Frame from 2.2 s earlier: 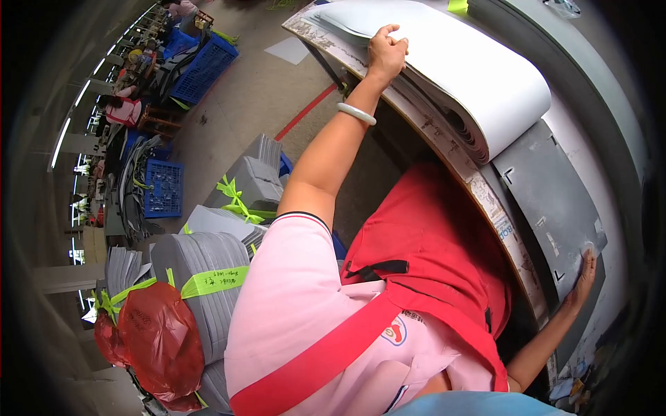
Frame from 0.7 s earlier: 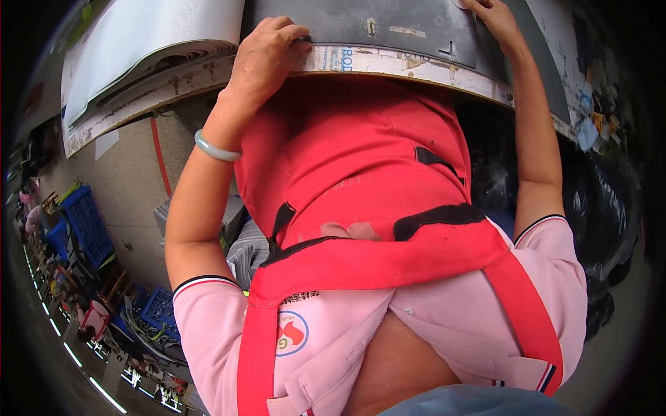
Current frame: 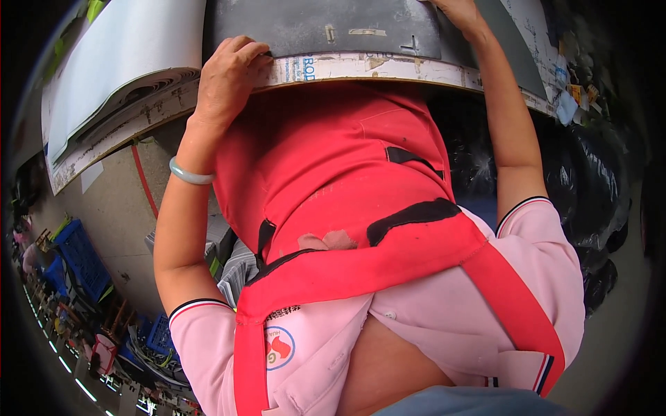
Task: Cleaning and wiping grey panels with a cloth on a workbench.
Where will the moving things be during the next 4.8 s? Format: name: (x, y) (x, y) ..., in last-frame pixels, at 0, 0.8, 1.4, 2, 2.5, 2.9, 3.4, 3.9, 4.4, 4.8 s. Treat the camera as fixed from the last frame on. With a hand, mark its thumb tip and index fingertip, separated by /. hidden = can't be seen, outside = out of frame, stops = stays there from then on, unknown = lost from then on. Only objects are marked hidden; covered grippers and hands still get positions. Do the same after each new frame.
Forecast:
grey template panel with L-shaped slots: (328, 21) (336, 20) (369, 2) (326, 13) stops
white tailor's chalk: outside outside outside (422, 37) (424, 42) (424, 44) outside outside outside outside
left hand: (263, 57)/(263, 48) (267, 57)/(268, 46) (349, 19)/(344, 19) (351, 11)/outside (353, 12)/outside (353, 7)/outside (348, 19)/outside (349, 18)/outside (349, 16)/outside (354, 18)/outside
right hand: outside outside outside (423, 39)/(420, 38) (420, 44)/(420, 38) (419, 36)/(419, 30) outside outside outside outside

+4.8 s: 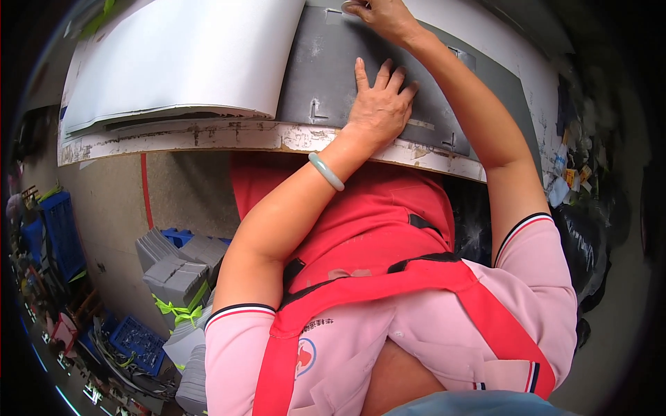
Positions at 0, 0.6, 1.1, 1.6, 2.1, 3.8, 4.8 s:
grey template panel with L-shaped slots: (359, 68) (359, 68) (359, 68) (359, 68) (359, 68) (400, 35) (390, 51)
white tailor's chalk: (349, 6) (337, 5) (335, 43) (323, 109) (314, 105) (470, 62) (461, 61)
grey fabric sheet with white backing: (505, 99) (505, 99) (505, 99) (505, 99) (505, 99) (358, 74) (408, 112)
left hand: (408, 101)/(414, 83) (412, 100)/(415, 82) (407, 99)/(406, 82) (409, 105)/(415, 80) (412, 103)/(412, 77) (403, 122)/(404, 118) (393, 130)/(392, 119)
right hand: (349, 5)/(352, 3) outside/(335, 1) (326, 30)/(328, 35) (315, 105)/(321, 104) (313, 108)/(318, 96) (476, 66)/(468, 63) (467, 67)/(459, 65)

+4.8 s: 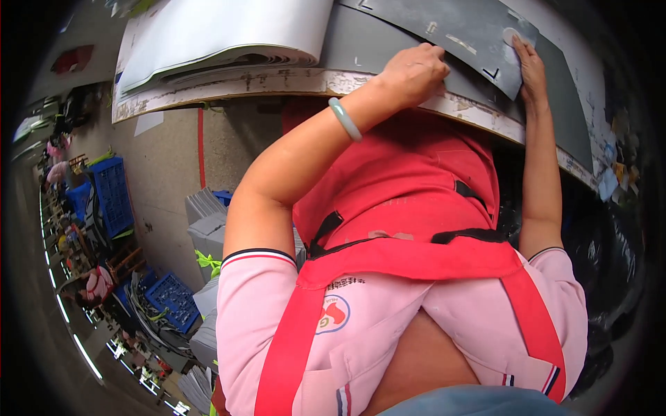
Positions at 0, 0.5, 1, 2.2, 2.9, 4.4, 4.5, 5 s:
grey template panel with L-shaped slots: (447, 29) (470, 52) (476, 57) (481, 67) (478, 65) (499, 29) (484, 35) (453, 42)
white tailor's chalk: (511, 36) hidden hidden hidden hidden (566, 93) (563, 90) (532, 62)
grey fabric sheet with white backing: (463, 83) (477, 90) (478, 91) (476, 93) (474, 89) outside (254, 6) (255, 11)
left hand: (444, 89)/(444, 79) (455, 91)/(457, 81) (455, 84)/(453, 82) (452, 88)/(452, 87) (435, 85)/(448, 79) (156, 23)/(152, 27) (176, 41)/(170, 47) (225, 13)/(219, 5)
right hand: (517, 41)/(510, 40) (520, 44)/(513, 42) (519, 44)/(513, 43) (517, 44)/(512, 43) (516, 43)/(511, 42) (567, 96)/(559, 85) (565, 96)/(554, 83) (534, 67)/(528, 65)

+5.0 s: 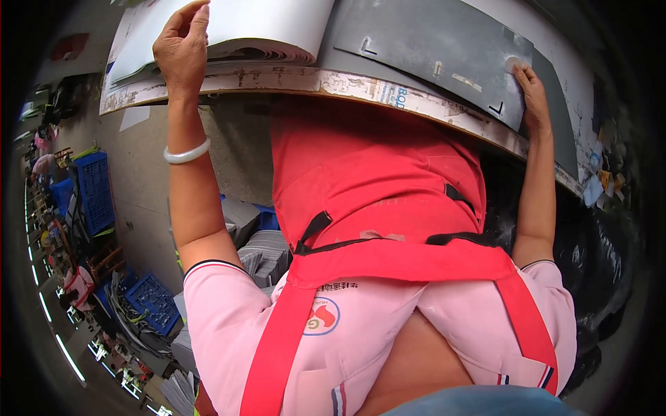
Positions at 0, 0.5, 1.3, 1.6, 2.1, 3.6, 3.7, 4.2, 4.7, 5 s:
grey template panel with L-shaped slots: (437, 47) (424, 59) (413, 68) (405, 65) (406, 66) (410, 48) stops
white tailor's chalk: (515, 66) (501, 58) hidden hidden hidden (480, 103) (482, 105) (480, 101) (491, 109) (502, 67)
left hand: (214, 14)/(209, 6) (371, 71)/(368, 55) (361, 74)/(357, 69) (360, 75)/(357, 69) (359, 74)/(356, 68) (443, 62)/(447, 50) stops
right hand: (517, 70)/(511, 69) (504, 57)/(504, 62) (500, 63)/(501, 70) (507, 63)/(501, 67) (497, 62)/(502, 68) (481, 107)/(483, 105) (484, 107)/(488, 105) (482, 105)/(484, 100) (489, 103)/(494, 98) (499, 67)/(498, 61)

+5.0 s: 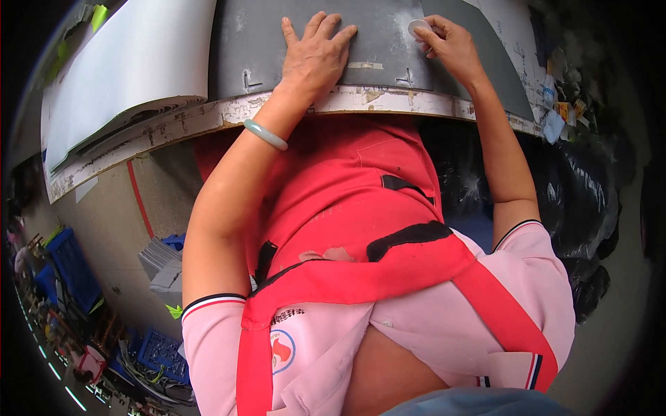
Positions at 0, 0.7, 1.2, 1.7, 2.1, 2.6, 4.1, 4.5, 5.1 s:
white tailor's chalk: (418, 29) outside outside outside outside outside (254, 78) outside outside
right hand: (414, 30)/(413, 23) outside outside outside outside outside (253, 82)/(255, 71) (335, 1)/outside outside

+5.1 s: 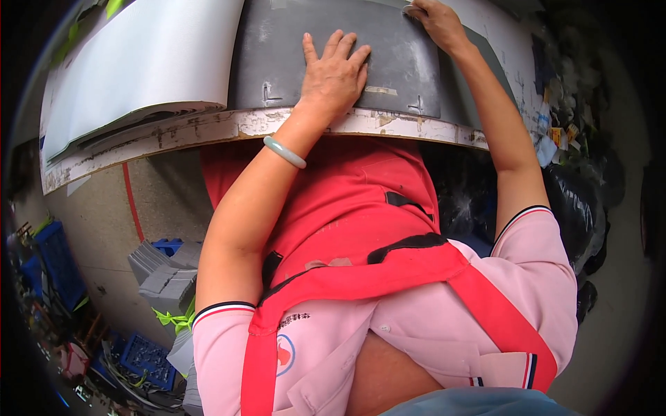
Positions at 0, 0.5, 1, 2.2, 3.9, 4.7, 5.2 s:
grey template panel with L-shaped slots: (338, 47) (338, 47) (358, 50) (436, 72) (375, 62) (467, 66) (427, 55)
white tailor's chalk: (411, 9) (445, 37) (445, 39) hidden hidden hidden (491, 81)
grey fabric sheet with white backing: (456, 88) (456, 88) (456, 88) (384, 89) (374, 87) (353, 87) (503, 56)
left hand: (362, 66)/(366, 47) (362, 66)/(366, 47) (359, 64)/(363, 47) (339, 102)/(342, 88) (328, 106)/(340, 93) (462, 98)/(472, 92) (455, 45)/(459, 38)
right hand: (410, 10)/(415, 11) (440, 35)/(444, 36) (443, 38)/(439, 40) (461, 38)/(441, 26) (451, 36)/(434, 25) (512, 65)/(489, 42) (495, 87)/(476, 69)

